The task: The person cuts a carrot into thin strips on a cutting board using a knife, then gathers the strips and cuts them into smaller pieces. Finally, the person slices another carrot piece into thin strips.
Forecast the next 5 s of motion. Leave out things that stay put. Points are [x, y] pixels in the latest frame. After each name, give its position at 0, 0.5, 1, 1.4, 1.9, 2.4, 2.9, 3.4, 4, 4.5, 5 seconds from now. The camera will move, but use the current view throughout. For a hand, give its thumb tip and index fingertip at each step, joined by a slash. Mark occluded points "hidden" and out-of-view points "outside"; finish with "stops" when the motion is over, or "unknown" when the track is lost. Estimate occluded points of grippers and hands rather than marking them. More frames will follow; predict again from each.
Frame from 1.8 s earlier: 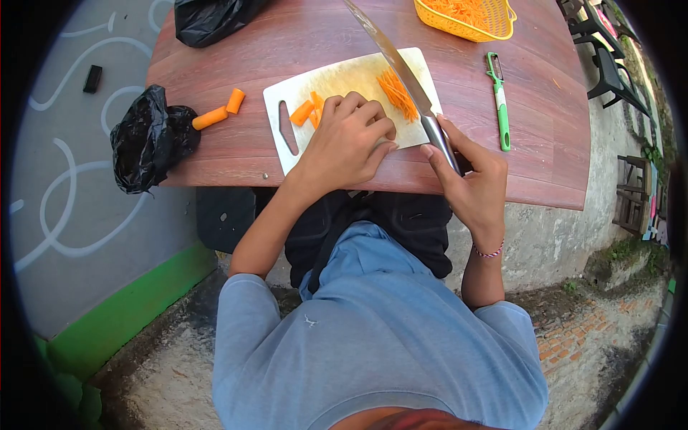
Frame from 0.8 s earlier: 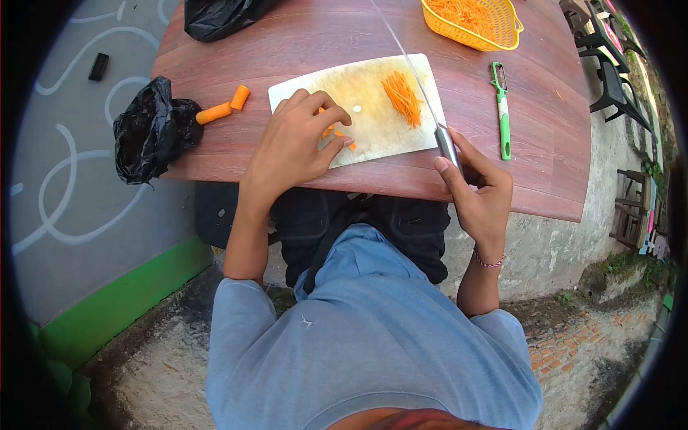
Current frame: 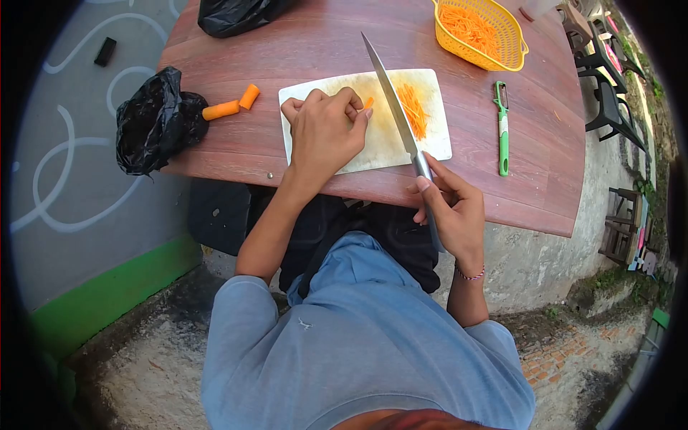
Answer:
large steel kitchen knife: [406, 133] [394, 129] [385, 116] [385, 117] [386, 122] [384, 128] [378, 103] [391, 131] [388, 137] [380, 116] [390, 132]
left hand: [365, 115]/[356, 112] [363, 134]/[362, 123] stops
right hand: [416, 182]/[420, 153] [406, 174]/[409, 150] [397, 163]/[401, 139] [396, 162]/[399, 139] [396, 165]/[399, 142] [393, 177]/[398, 155] [388, 142]/[391, 126] [404, 178]/[406, 155] [401, 186]/[404, 163] [390, 158]/[393, 137] [406, 181]/[409, 157]

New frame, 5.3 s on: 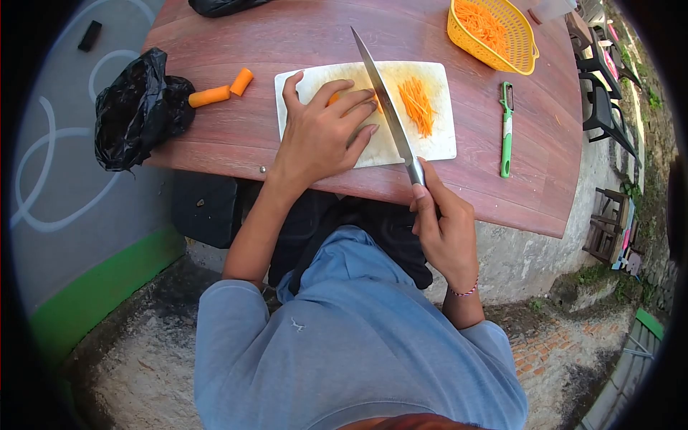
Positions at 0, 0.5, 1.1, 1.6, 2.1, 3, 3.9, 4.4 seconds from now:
large steel kitchen knife: [399, 134] [399, 143] [387, 110] [398, 123] [395, 134] [386, 110] [394, 125] [394, 133]
right hand: [415, 191]/[417, 164] [410, 201]/[416, 173] [397, 154]/[404, 129] [411, 174]/[413, 149] [408, 186]/[411, 160] [394, 155]/[402, 130] [407, 174]/[408, 152] [407, 184]/[411, 161]

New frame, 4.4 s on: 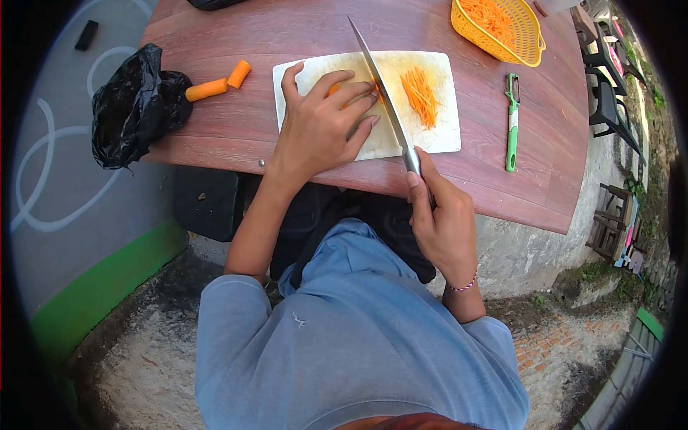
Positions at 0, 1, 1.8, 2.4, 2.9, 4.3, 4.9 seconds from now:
large steel kitchen knife: [397, 125] [398, 119] [397, 125] [399, 120] [386, 119] [432, 117] [397, 127]
small carrot slice: [378, 91] [378, 92] [378, 91] [378, 91] hidden [401, 88] [401, 88]
left hand: [369, 119]/[373, 100] [368, 118]/[371, 100] [370, 116]/[372, 99] [368, 119]/[372, 100] [360, 111]/[358, 98] [345, 85]/[345, 70] [340, 121]/[343, 93]
right hand: [410, 178]/[414, 153] [413, 172]/[416, 147] [413, 180]/[417, 152] [416, 170]/[417, 147] [404, 167]/[405, 144] [431, 182]/[446, 145] [411, 178]/[414, 153]

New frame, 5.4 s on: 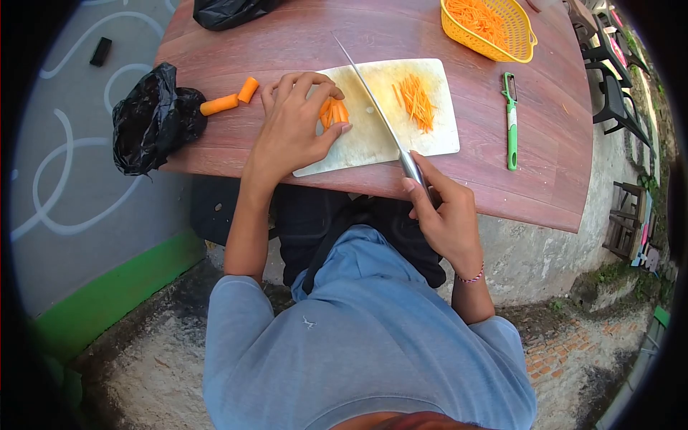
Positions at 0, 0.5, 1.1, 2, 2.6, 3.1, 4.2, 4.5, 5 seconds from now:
large steel kitchen knife: [391, 132] [392, 135] [393, 130] [387, 116] [388, 121] [388, 128] [398, 128] [390, 129] [393, 142]
small carrot slice: [341, 112] [344, 113] [357, 112] [373, 107] stops
left hand: [341, 127]/[337, 104] [343, 128]/[340, 102] [357, 125]/[357, 109] [364, 132]/[363, 124] stops
right hand: [406, 183]/[412, 158] [405, 186]/[410, 159] [407, 184]/[412, 156] [399, 162]/[401, 140] [401, 168]/[404, 145] [402, 180]/[406, 156] [414, 174]/[412, 152] [406, 177]/[406, 156] [409, 198]/[410, 175]

